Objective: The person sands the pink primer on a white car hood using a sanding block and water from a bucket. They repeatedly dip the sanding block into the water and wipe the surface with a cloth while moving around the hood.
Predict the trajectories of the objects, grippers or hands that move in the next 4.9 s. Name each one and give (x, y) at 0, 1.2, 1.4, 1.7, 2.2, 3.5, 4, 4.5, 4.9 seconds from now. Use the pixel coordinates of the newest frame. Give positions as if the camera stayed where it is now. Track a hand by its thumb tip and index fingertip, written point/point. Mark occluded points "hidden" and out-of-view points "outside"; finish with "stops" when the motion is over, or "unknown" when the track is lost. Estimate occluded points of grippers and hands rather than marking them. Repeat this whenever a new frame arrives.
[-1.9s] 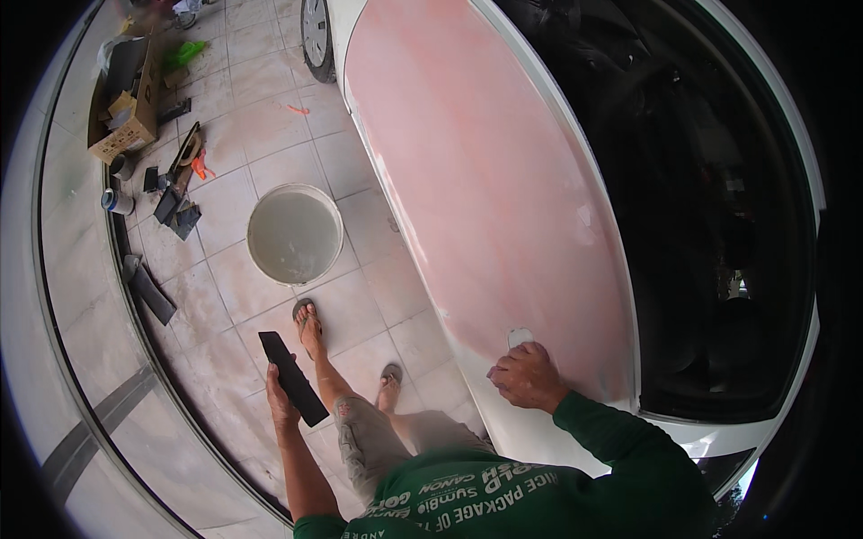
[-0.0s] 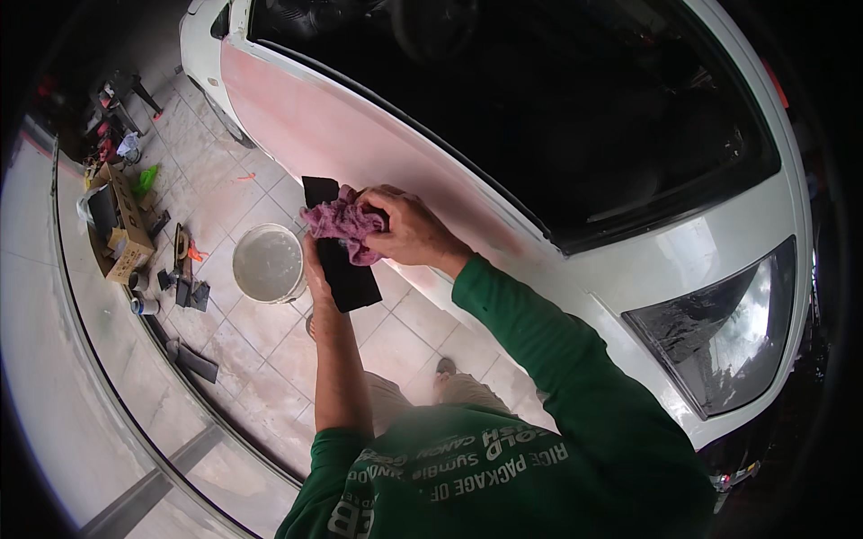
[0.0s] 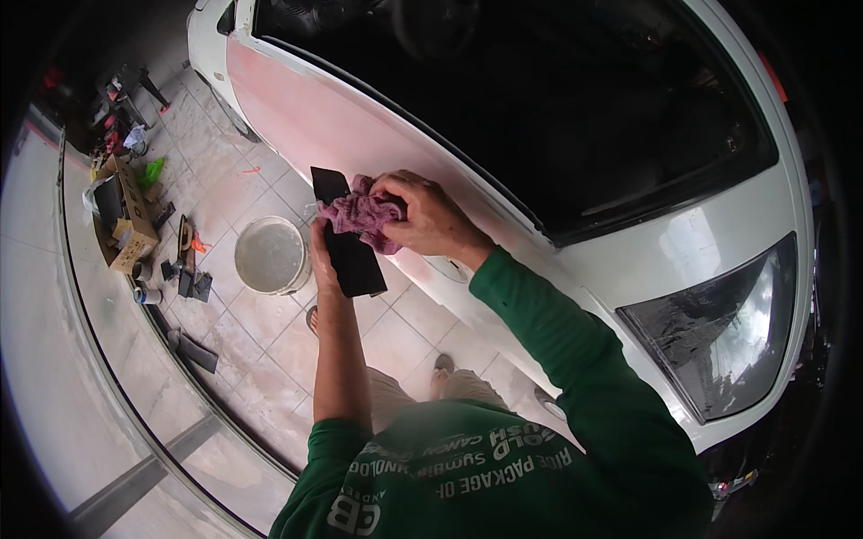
sanding block with black sandpaper: (348, 240) (445, 221) (446, 222) (474, 301) (468, 287) (507, 240) (447, 207) (431, 201) (413, 179)
purple cloth: (361, 216) (708, 245) (730, 258) (685, 264) (679, 258) (633, 250) (698, 257) stops
left hand: (314, 217)/(337, 203) (432, 189)/(389, 192) (458, 199)/(409, 202) (472, 275)/(442, 267) (468, 256)/(425, 252) (519, 225)/(478, 207) (467, 198)/(426, 185) (444, 187)/(405, 189) (414, 157)/(384, 165)
right hand: (388, 221)/(376, 193) (720, 248)/(721, 245) (734, 260)/(737, 259) (675, 275)/(685, 276) (672, 268)/(678, 269) (645, 244)/(650, 243) (707, 245)/(709, 238) (704, 236)/(707, 231) (706, 234)/(707, 230)

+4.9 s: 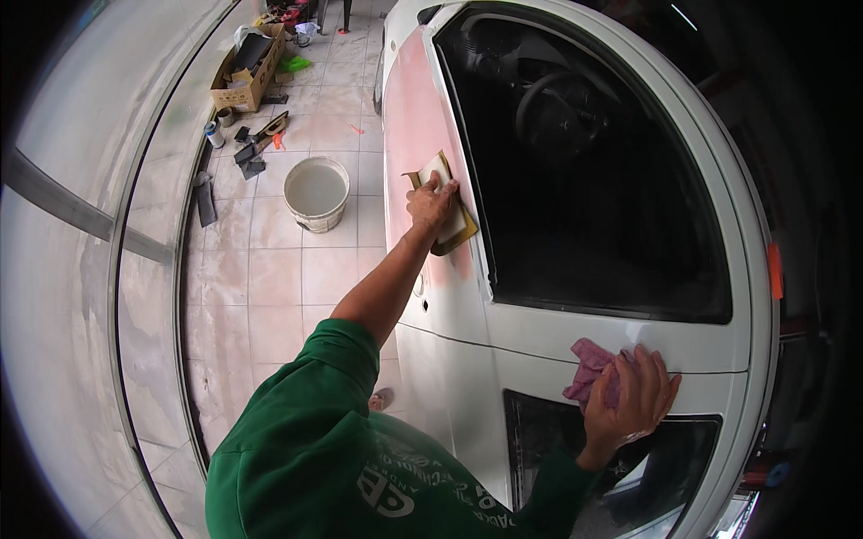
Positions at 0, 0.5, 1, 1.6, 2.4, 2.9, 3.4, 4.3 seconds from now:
sanding block with black sandpaper: (444, 205) (442, 164) (432, 150) (427, 199) (418, 81) (423, 68) (430, 68) (387, 76)
purple cloth: (595, 373) (598, 380) (593, 376) (522, 280) (441, 75) (450, 76) (453, 72) (447, 67)
left hand: (454, 190)/(435, 185) (453, 150)/(436, 150) (445, 139)/(427, 136) (438, 171)/(425, 167) (426, 74)/(415, 74) (428, 53)/(415, 59) (429, 54)/(419, 55) (378, 66)/(397, 67)
right hand: (617, 366)/(618, 360) (623, 381)/(630, 372) (620, 384)/(630, 373) (536, 284)/(538, 269) (432, 81)/(448, 72) (446, 81)/(454, 72) (445, 75)/(453, 67) (447, 72)/(460, 55)

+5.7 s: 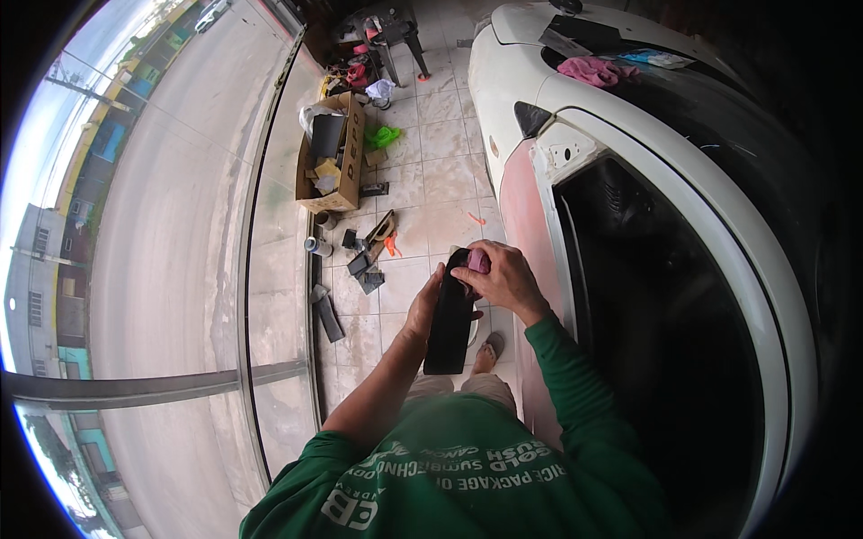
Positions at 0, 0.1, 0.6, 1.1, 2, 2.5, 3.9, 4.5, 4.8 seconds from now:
sanding block with black sandpaper: (449, 314) (437, 314) (410, 275) (513, 211) (528, 197) (522, 197) (533, 192) stops
purple cloth: (477, 263) (461, 260) (434, 231) (583, 110) (577, 107) (578, 103) (571, 101) stops
left hand: (437, 264)/(469, 270) (421, 263)/(453, 269) (416, 255)/(436, 243) (528, 190)/(515, 176) (538, 177)/(524, 164) (536, 177)/(524, 164) (540, 173)/(525, 159) stops
right hand: (456, 271)/(473, 254) (441, 269)/(455, 250) (417, 241)/(427, 223) (591, 135)/(574, 103) (584, 117)/(569, 98) (588, 112)/(570, 95) (579, 107)/(563, 93) stops

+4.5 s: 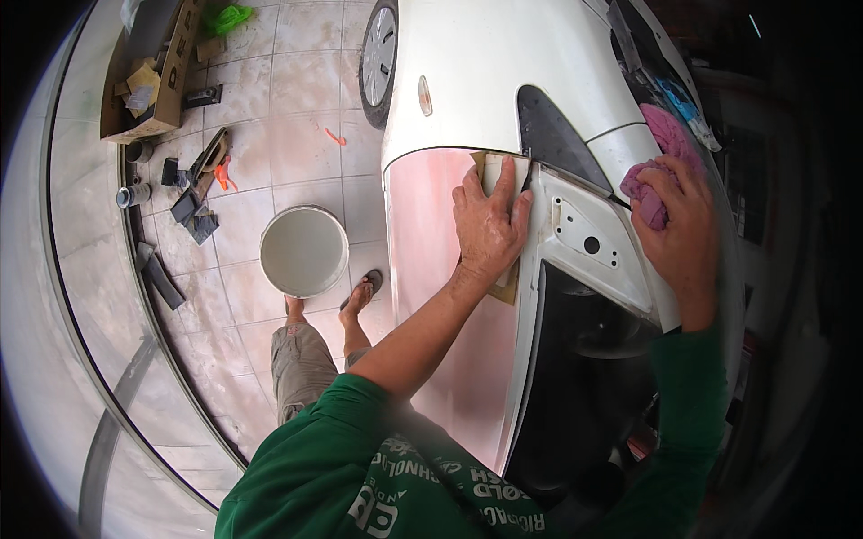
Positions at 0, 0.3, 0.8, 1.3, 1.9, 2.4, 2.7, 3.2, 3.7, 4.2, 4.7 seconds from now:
sanding block with black sandpaper: (500, 226) (498, 224) (501, 262) (504, 248) (499, 232) (492, 225) (486, 226) (490, 224) (511, 227) (458, 212) (457, 215)
purple cloth: (647, 193) (643, 188) (642, 193) (591, 220) (697, 408) (691, 406) (692, 404) (694, 388) stops
left hand: (524, 207)/(506, 169) (521, 202)/(503, 166) (527, 224)/(508, 187) (526, 212)/(508, 175) (523, 204)/(507, 168) (519, 203)/(500, 163) (517, 201)/(498, 162) (516, 199)/(496, 161) (530, 204)/(510, 164) (481, 184)/(459, 154) (477, 188)/(456, 159)
right hand: (645, 206)/(646, 180) (644, 201)/(644, 176) (643, 201)/(643, 175) (600, 209)/(604, 198) (669, 409)/(717, 393) (670, 401)/(710, 391) (670, 398)/(713, 387) (671, 383)/(715, 368) (675, 381)/(718, 364) stops

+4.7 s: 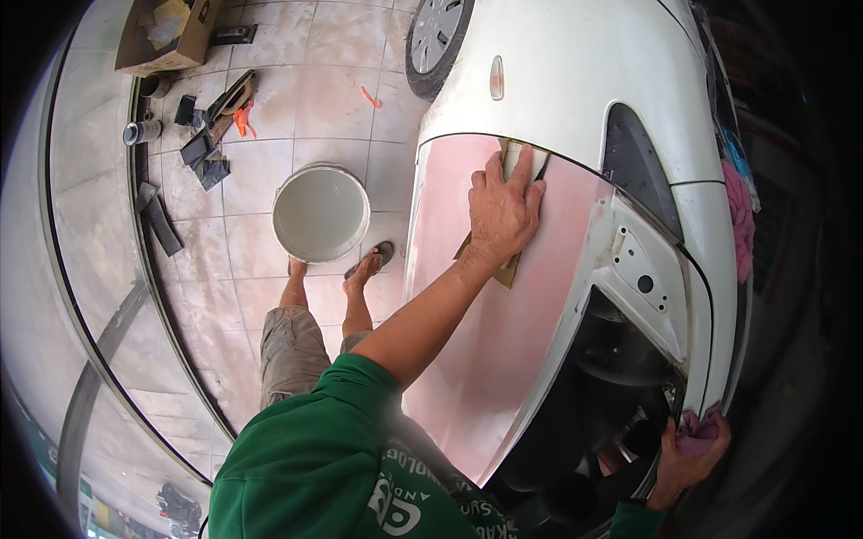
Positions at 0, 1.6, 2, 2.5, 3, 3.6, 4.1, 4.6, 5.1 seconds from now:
sanding block with black sandpaper: (511, 212) (502, 213) (494, 284) (482, 322) (483, 312) (500, 208) (352, 259) (313, 233) (307, 272)
purple cloth: (697, 433) (704, 431) (702, 431) (703, 429) (712, 419) (708, 428) (512, 324) (329, 211) (329, 211)
left hand: (538, 188)/(521, 151) (525, 186)/(508, 153) (517, 267)/(506, 227) (508, 303)/(501, 265) (513, 282)/(503, 246) (523, 185)/(506, 153) (325, 212)/(372, 205) (318, 204)/(318, 206) (321, 253)/(319, 244)
right hand: (681, 421)/(722, 415) (686, 421)/(725, 417) (685, 425)/(724, 415) (690, 421)/(727, 415) (699, 416)/(736, 408) (692, 424)/(730, 415) (478, 322)/(508, 303) (315, 260)/(333, 240) (353, 249)/(358, 246)

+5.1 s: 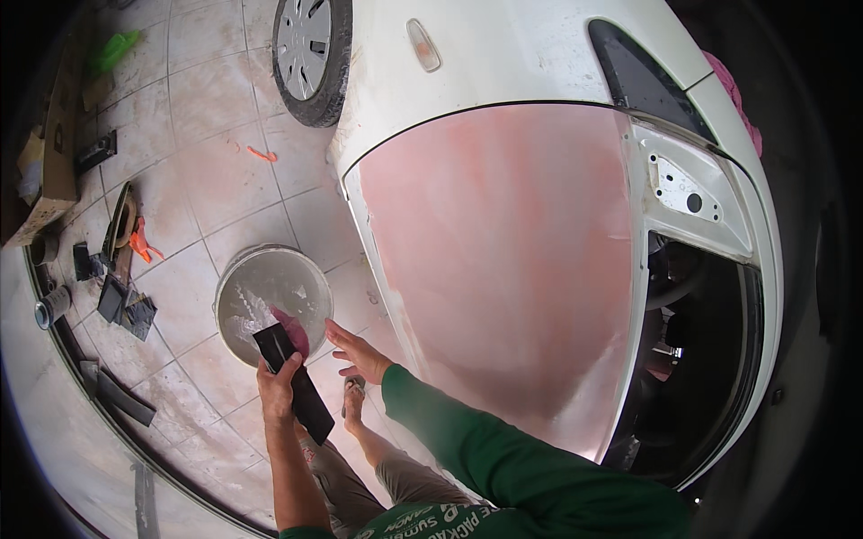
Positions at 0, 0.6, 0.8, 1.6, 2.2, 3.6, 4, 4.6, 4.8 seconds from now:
sanding block with black sandpaper: (294, 383) (259, 424) (258, 421) (310, 494) outside (101, 288) (388, 133) (411, 263) (391, 337)
purple cloth: (290, 331) (615, 200) (552, 132) (531, 410) (496, 434) (374, 403) (304, 448) (271, 383) (262, 361)
left hand: (297, 355)/(288, 344) (269, 391)/(259, 369) (263, 386)/(255, 367) (291, 484)/(299, 473) outside (133, 373)/(164, 291) (390, 163)/(381, 171) (507, 305)/(417, 349) (506, 321)/(427, 363)
right hand: (329, 330)/(329, 321) (567, 247)/(591, 186) (536, 164)/(542, 104) (525, 427)/(525, 414) (481, 456)/(475, 449) (381, 381)/(377, 387) (329, 440)/(335, 438) (402, 275)/(354, 215) (430, 338)/(378, 289)

